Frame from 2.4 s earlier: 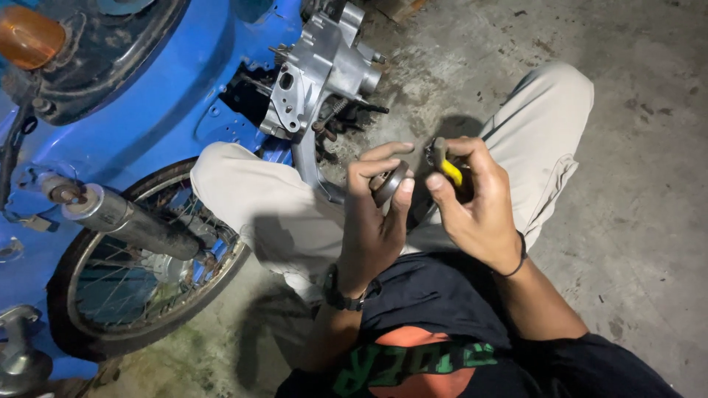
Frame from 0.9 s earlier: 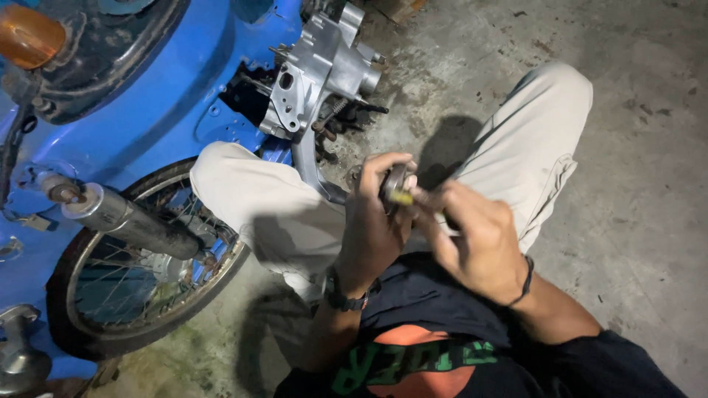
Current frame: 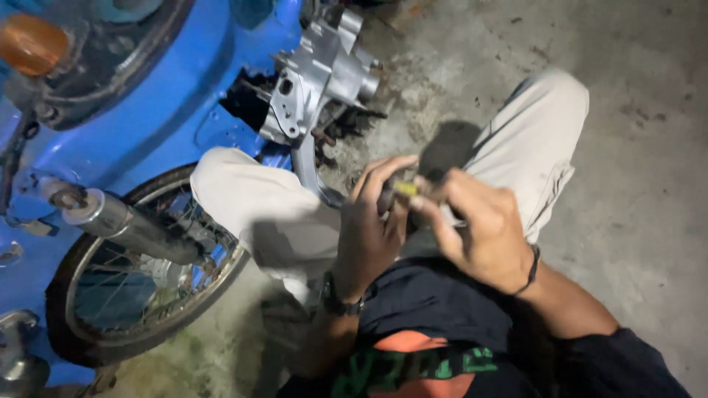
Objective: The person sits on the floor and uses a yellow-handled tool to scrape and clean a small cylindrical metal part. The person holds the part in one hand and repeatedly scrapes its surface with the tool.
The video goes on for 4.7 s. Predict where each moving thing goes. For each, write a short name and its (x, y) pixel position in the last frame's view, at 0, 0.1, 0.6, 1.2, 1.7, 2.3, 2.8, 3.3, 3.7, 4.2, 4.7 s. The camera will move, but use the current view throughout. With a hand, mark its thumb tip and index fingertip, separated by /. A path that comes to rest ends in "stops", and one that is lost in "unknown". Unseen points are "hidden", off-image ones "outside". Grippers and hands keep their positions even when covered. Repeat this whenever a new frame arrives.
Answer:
yellow-handled wire brush: (438, 197) (429, 209) (427, 212) (441, 193) (455, 172) (468, 172) (473, 160) (469, 167) (473, 168) stops
left hand: (399, 184)/(415, 153) (405, 185)/(413, 150) (403, 183)/(414, 158) (404, 188)/(404, 146) (419, 178)/(415, 161) (410, 183)/(408, 171) (414, 191)/(410, 176) (410, 196)/(408, 179) (409, 191)/(409, 175) (413, 193)/(412, 170) (414, 203)/(406, 164)
right hand: (421, 203)/(430, 207) (408, 216)/(420, 219) (405, 217)/(415, 220) (420, 191)/(426, 187) (427, 175)/(432, 166) (419, 178)/(445, 196) (429, 161)/(455, 182) (427, 165)/(451, 188) (427, 169)/(454, 194) (426, 178)/(452, 197) (422, 182)/(447, 200)

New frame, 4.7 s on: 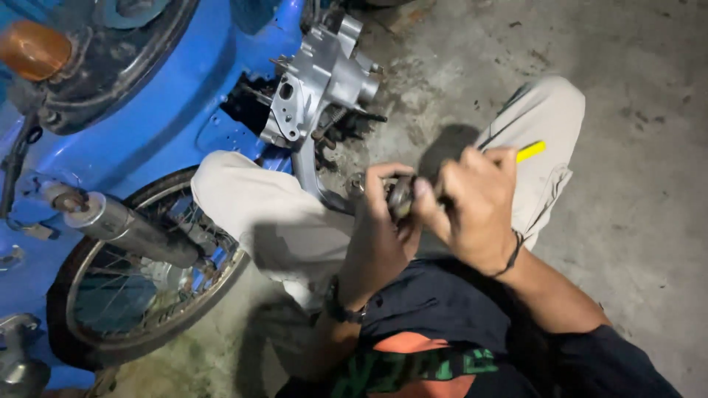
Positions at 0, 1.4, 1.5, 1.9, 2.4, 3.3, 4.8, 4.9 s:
small round dark metal part: (400, 198) (388, 191) (393, 195) (395, 196) (396, 202) (397, 203) stops
yellow-handled wire brush: (471, 174) (467, 167) (469, 161) (467, 154) (468, 156) (456, 163) (476, 161) (462, 168)
left hand: (411, 205)/(403, 166) (401, 190)/(399, 166) (407, 191)/(402, 168) (411, 188)/(399, 173) (418, 193)/(403, 186) (417, 195)/(406, 198) (418, 194)/(412, 197) (412, 189)/(412, 199)
right hand: (419, 184)/(444, 202) (399, 189)/(436, 206) (411, 166)/(442, 185) (413, 158)/(444, 178) (411, 159)/(446, 184) (399, 168)/(433, 190) (428, 159)/(458, 186) (408, 186)/(441, 211)

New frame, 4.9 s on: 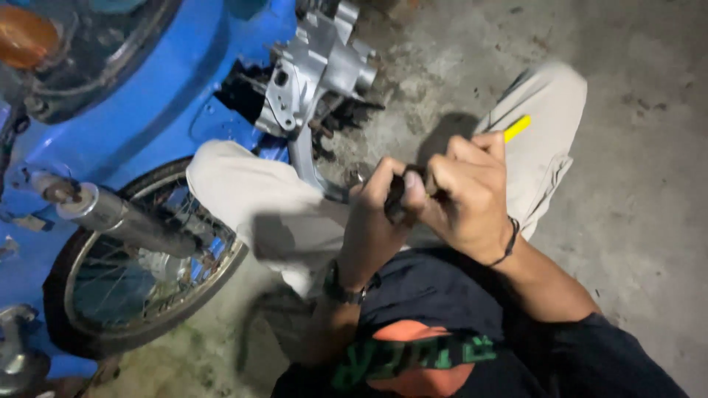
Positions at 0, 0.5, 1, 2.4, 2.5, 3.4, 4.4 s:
small round dark metal part: (399, 196) (395, 195) (373, 179) (367, 181) (361, 181) (351, 176) (340, 170)
yellow-handled wire brush: (462, 158) (471, 152) (455, 158) (424, 179) (420, 185) (410, 183) (399, 180)
left hand: (411, 179)/(411, 189) (416, 187)/(411, 179) (389, 168)/(382, 158) (373, 165)/(377, 163) (370, 164)/(377, 162) (344, 160)/(353, 158) (315, 154)/(335, 152)
right hand: (407, 176)/(441, 202) (430, 148)/(458, 177) (430, 142)/(438, 163) (405, 172)/(408, 170) (403, 181)/(406, 181) (393, 180)/(394, 177) (382, 179)/(388, 178)

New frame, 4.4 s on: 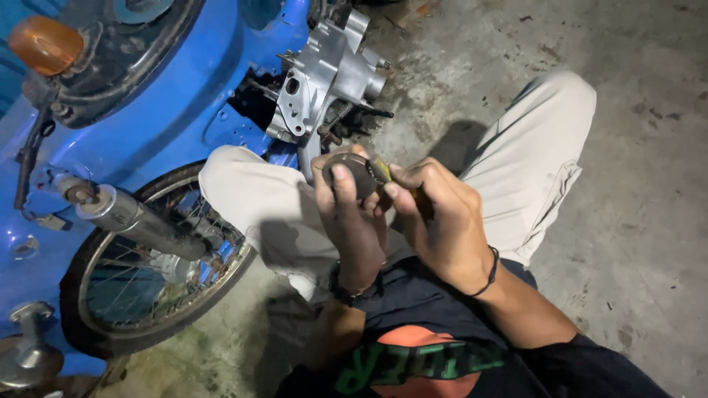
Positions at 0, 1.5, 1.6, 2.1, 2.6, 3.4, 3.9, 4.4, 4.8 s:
small round dark metal part: (350, 177) (369, 178) (360, 173) (362, 174) (352, 171) (359, 172) (357, 169) (365, 171) (361, 178)
yellow-handled wire brush: (407, 188) (424, 190) (419, 199) (419, 191) (409, 200) (411, 202) (431, 203) (425, 205) (420, 200)
left hand: (326, 161)/(345, 159) (369, 168)/(371, 161) (356, 163)/(362, 156) (355, 164)/(363, 162) (338, 159)/(349, 155) (353, 160)/(354, 150) (341, 159)/(359, 147) (357, 163)/(359, 136) (347, 166)/(353, 147)
right hand: (391, 186)/(397, 186) (408, 185)/(416, 174) (399, 197)/(408, 191) (402, 190)/(409, 180) (390, 198)/(400, 191) (391, 200)/(403, 195) (412, 198)/(417, 181) (404, 199)/(414, 179) (399, 197)/(407, 189)

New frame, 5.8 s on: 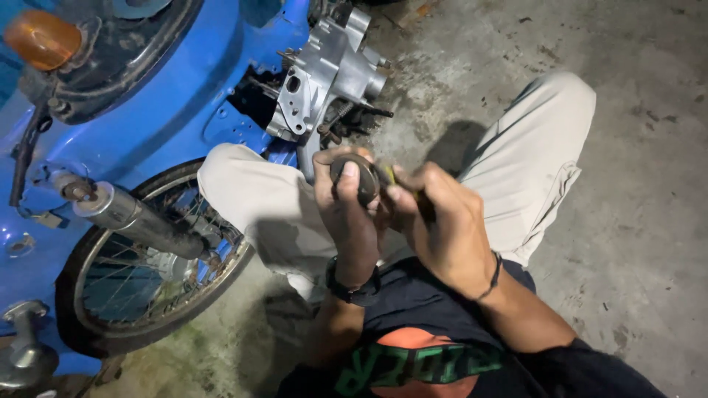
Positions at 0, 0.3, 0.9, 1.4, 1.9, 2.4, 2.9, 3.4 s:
small round dark metal part: (354, 178) (355, 179) (364, 178) (358, 179) (360, 178) (362, 179) (369, 190) (383, 188)
yellow-handled wire brush: (410, 192) (409, 195) (419, 191) (415, 201) (421, 203) (425, 204) (447, 188) (437, 194)
left hand: (344, 162)/(349, 153) (346, 162)/(348, 153) (353, 162)/(357, 153) (354, 160)/(356, 152) (354, 160)/(357, 147) (361, 163)/(364, 150) (364, 175)/(366, 163) (396, 201)/(380, 175)
right hand: (392, 189)/(398, 187) (391, 193)/(397, 191) (403, 190)/(403, 186) (398, 199)/(399, 195) (400, 197)/(401, 202) (406, 206)/(402, 208) (427, 185)/(426, 171) (419, 188)/(425, 165)

